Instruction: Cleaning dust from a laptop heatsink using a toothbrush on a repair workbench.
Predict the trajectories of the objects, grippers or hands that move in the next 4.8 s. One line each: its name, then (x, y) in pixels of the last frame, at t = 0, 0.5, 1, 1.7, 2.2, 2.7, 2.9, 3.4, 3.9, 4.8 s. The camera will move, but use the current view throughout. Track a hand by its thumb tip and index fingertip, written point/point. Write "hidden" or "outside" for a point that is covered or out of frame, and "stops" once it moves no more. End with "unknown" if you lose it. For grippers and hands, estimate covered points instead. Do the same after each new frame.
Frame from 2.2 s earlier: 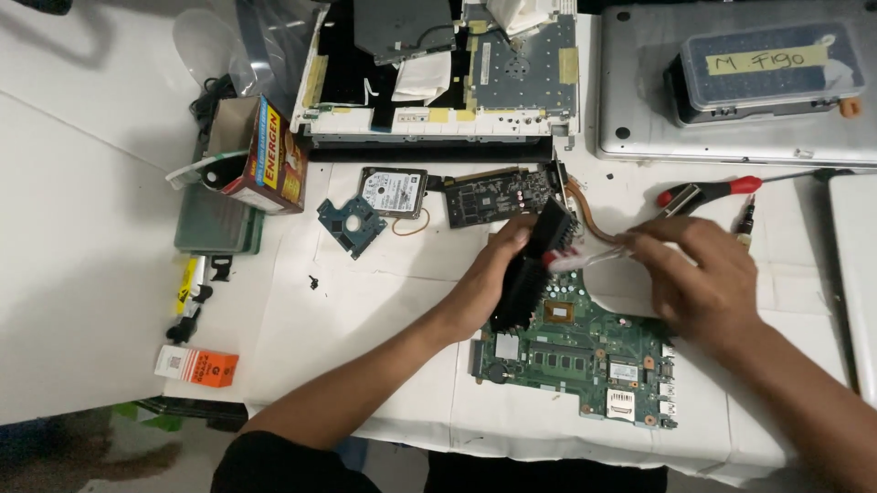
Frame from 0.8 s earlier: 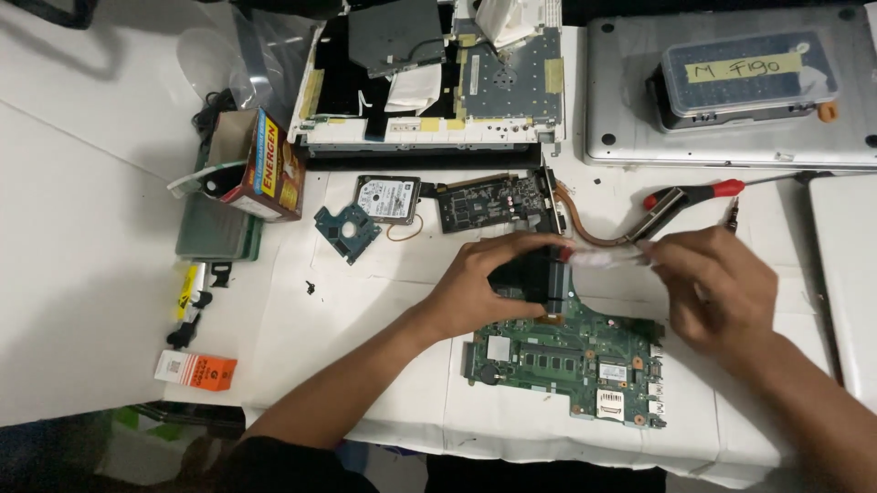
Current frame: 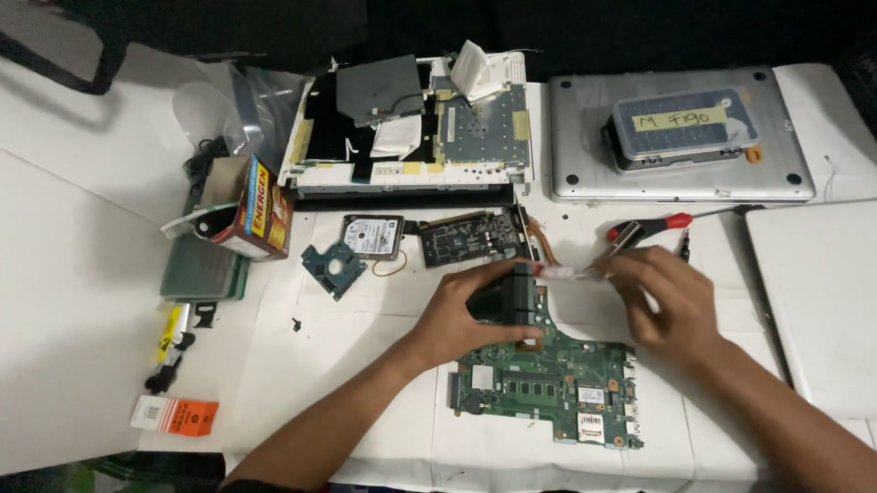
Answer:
black finned MSI heatsink: (508, 299) (510, 298) (513, 293) (503, 284) (503, 279) (508, 286) (510, 288) (506, 284) (499, 289) (499, 303)
clear toothbrush with red and white bristles: (589, 274) (560, 303) (605, 262) (546, 285) (585, 268) (572, 268) (565, 269) (559, 280) (600, 235) (570, 271)
left hand: (534, 340)/(530, 265) (539, 346)/(533, 269) (501, 286)/(534, 256) (471, 253)/(537, 274) (472, 250)/(540, 268) (481, 262)/(520, 248) (480, 259)/(534, 256) (461, 253)/(530, 256) (486, 260)/(515, 247) (480, 261)/(521, 282)
right hand: (615, 274)/(600, 273) (597, 288)/(582, 287) (628, 265)/(613, 257) (596, 276)/(569, 269) (630, 255)/(601, 256) (613, 247)/(596, 251) (608, 263)/(585, 262) (603, 273)/(581, 270) (636, 242)/(617, 233) (596, 273)/(588, 261)

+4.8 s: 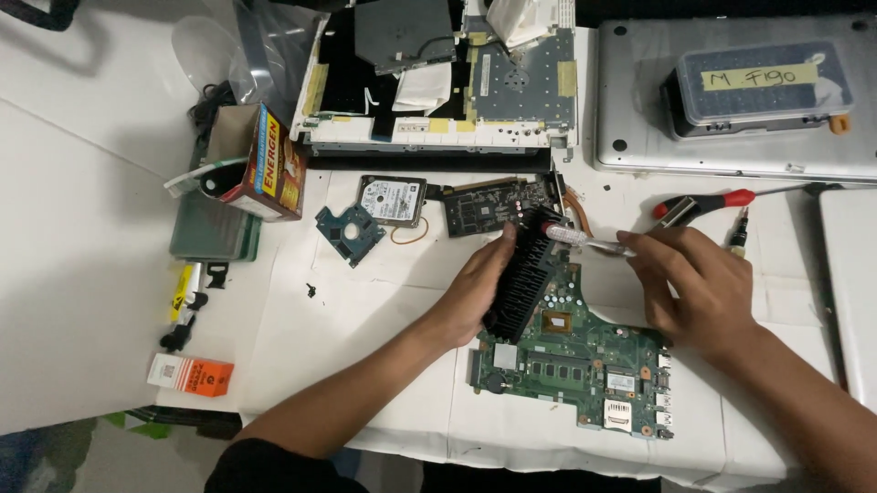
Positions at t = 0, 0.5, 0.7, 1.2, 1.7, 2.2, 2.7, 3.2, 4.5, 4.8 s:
black finned MSI heatsink: (525, 277) (515, 267) (513, 262) (511, 262) (513, 264) (515, 265) (513, 269) stops
clear toothbrush with red and white bristles: (606, 245) (593, 257) (556, 302) (562, 290) (560, 298) (551, 306) (567, 281) (593, 251) (549, 312) (560, 297)
left hand: (508, 230)/(549, 254) (492, 229)/(543, 240) (489, 226)/(535, 240) (489, 227)/(533, 239) (490, 228)/(544, 241) (494, 227)/(536, 248) (493, 229)/(537, 251) (498, 229)/(548, 237) (499, 232)/(540, 228) (503, 229)/(547, 241)
right hand: (635, 249)/(629, 236) (625, 272)/(610, 262) (613, 292)/(585, 283) (598, 304)/(580, 286) (608, 297)/(583, 283) (611, 297)/(576, 288) (614, 285)/(592, 268) (621, 272)/(606, 254) (608, 304)/(578, 295) (609, 300)/(586, 286)

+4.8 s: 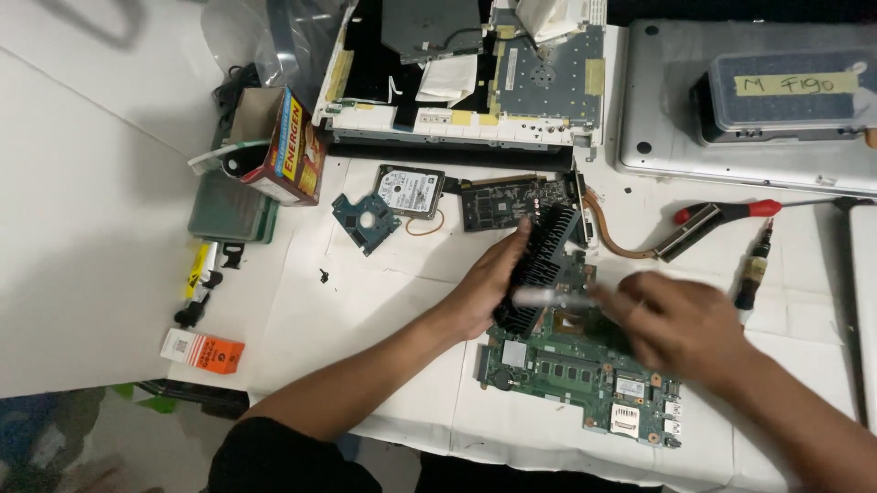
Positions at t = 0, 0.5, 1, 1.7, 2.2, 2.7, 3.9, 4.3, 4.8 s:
black finned MSI heatsink: (536, 270) (538, 273) (550, 263) (567, 242) (559, 237) (573, 256) (568, 261) (572, 267) (573, 270)
clear toothbrush with red and white bristles: (574, 299) (605, 264) (677, 212) (596, 257) (657, 249) (605, 252) (630, 241) (625, 244) (641, 238)
left hand: (522, 226)/(564, 242) (524, 229)/(568, 236) (552, 271)/(566, 225) (578, 292)/(572, 214) (575, 287)/(566, 207) (580, 303)/(580, 223) (579, 297)/(585, 230) (580, 300)/(585, 228) (584, 306)/(594, 248)
right hand: (624, 305)/(602, 289) (645, 277)/(628, 260) (706, 236)/(694, 214) (666, 256)/(634, 247) (708, 229)/(689, 242) (671, 240)/(646, 242) (685, 231)/(663, 235) (696, 239)/(665, 237) (696, 229)/(676, 231)

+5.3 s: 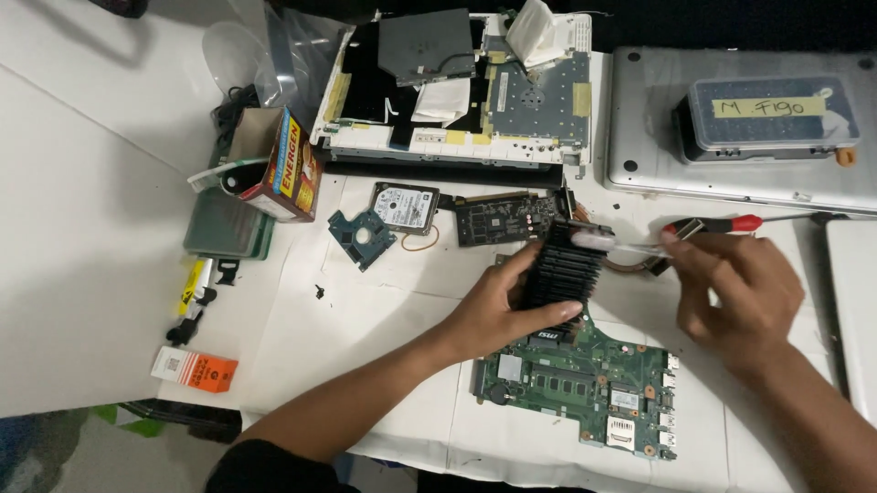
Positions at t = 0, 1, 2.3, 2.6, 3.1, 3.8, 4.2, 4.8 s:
black finned MSI heatsink: (563, 278) (528, 252) (542, 264) (546, 269) (536, 277) (533, 267) (530, 264) (512, 247)
clear toothbrush with red and white bristles: (636, 246) (571, 307) (600, 267) (630, 263) (624, 254) (605, 264) (559, 327) (580, 303)
left hand: (573, 311)/(578, 257) (486, 230)/(533, 220) (501, 248)/(515, 219) (544, 271)/(557, 235) (518, 244)/(560, 240) (514, 243)/(552, 246) (511, 239)/(549, 250) (494, 220)/(548, 244)
right hand: (684, 240)/(676, 243) (636, 304)/(610, 295) (648, 282)/(621, 262) (669, 271)/(663, 261) (656, 273)/(648, 252) (643, 298)/(621, 271) (618, 325)/(584, 320) (625, 310)/(611, 298)

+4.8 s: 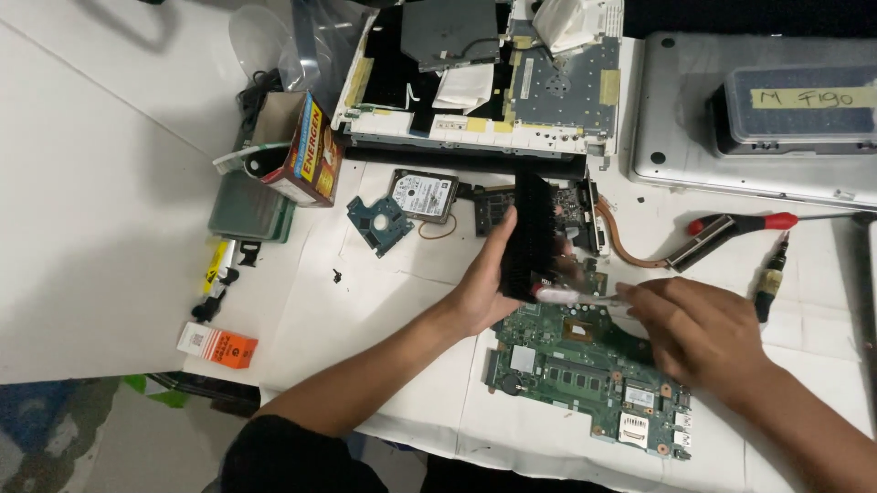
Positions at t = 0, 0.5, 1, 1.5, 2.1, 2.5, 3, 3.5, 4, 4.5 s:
black finned MSI heatsink: (530, 238) (532, 232) (536, 236) (545, 239) (537, 231) (545, 239) (559, 261) (569, 262) (579, 278) (567, 263)
clear toothbrush with red and white bristles: (598, 299) (583, 293) (579, 297) (580, 308) (600, 289) (642, 272) (644, 257) (645, 245) (605, 288) (651, 245)
left hand: (513, 211)/(567, 237) (504, 237)/(530, 206) (495, 214)/(508, 205) (509, 217)/(581, 230) (500, 214)/(562, 214) (504, 214)/(582, 226) (532, 226)/(603, 243) (587, 315)/(593, 225) (595, 311)/(604, 255) (587, 299)/(593, 237)
right hand: (645, 307)/(630, 294) (648, 297)/(615, 290) (658, 305)/(611, 292) (650, 297)/(614, 295) (656, 296)/(627, 284) (684, 268)/(672, 271) (681, 264)/(672, 258) (694, 261)/(668, 245) (677, 289)/(643, 272) (697, 264)/(674, 244)

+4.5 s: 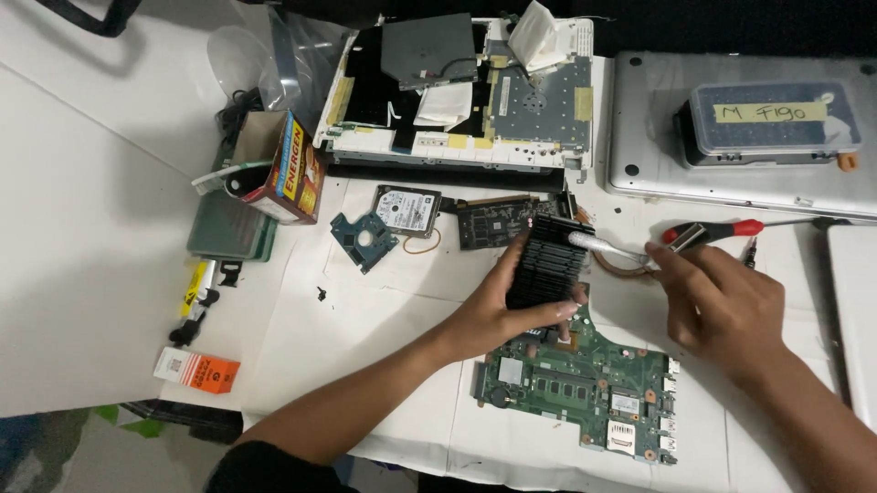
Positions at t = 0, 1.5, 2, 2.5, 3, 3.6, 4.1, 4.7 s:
clear toothbrush with red and white bristles: (628, 253) (636, 256) (575, 319) (566, 329) (587, 297) (597, 283) (575, 293) (598, 279)
left hand: (569, 309)/(572, 247) (556, 283)/(571, 243) (495, 241)/(557, 231) (495, 244)/(557, 228) (499, 251)/(564, 222) (498, 255)/(552, 221) (494, 258)/(559, 233) (484, 251)/(547, 221)
right hand: (672, 270)/(650, 252) (676, 274)/(662, 250) (627, 304)/(603, 302) (609, 325)/(589, 315) (625, 307)/(614, 290) (640, 295)/(623, 276) (613, 293)/(604, 287) (648, 277)/(624, 274)

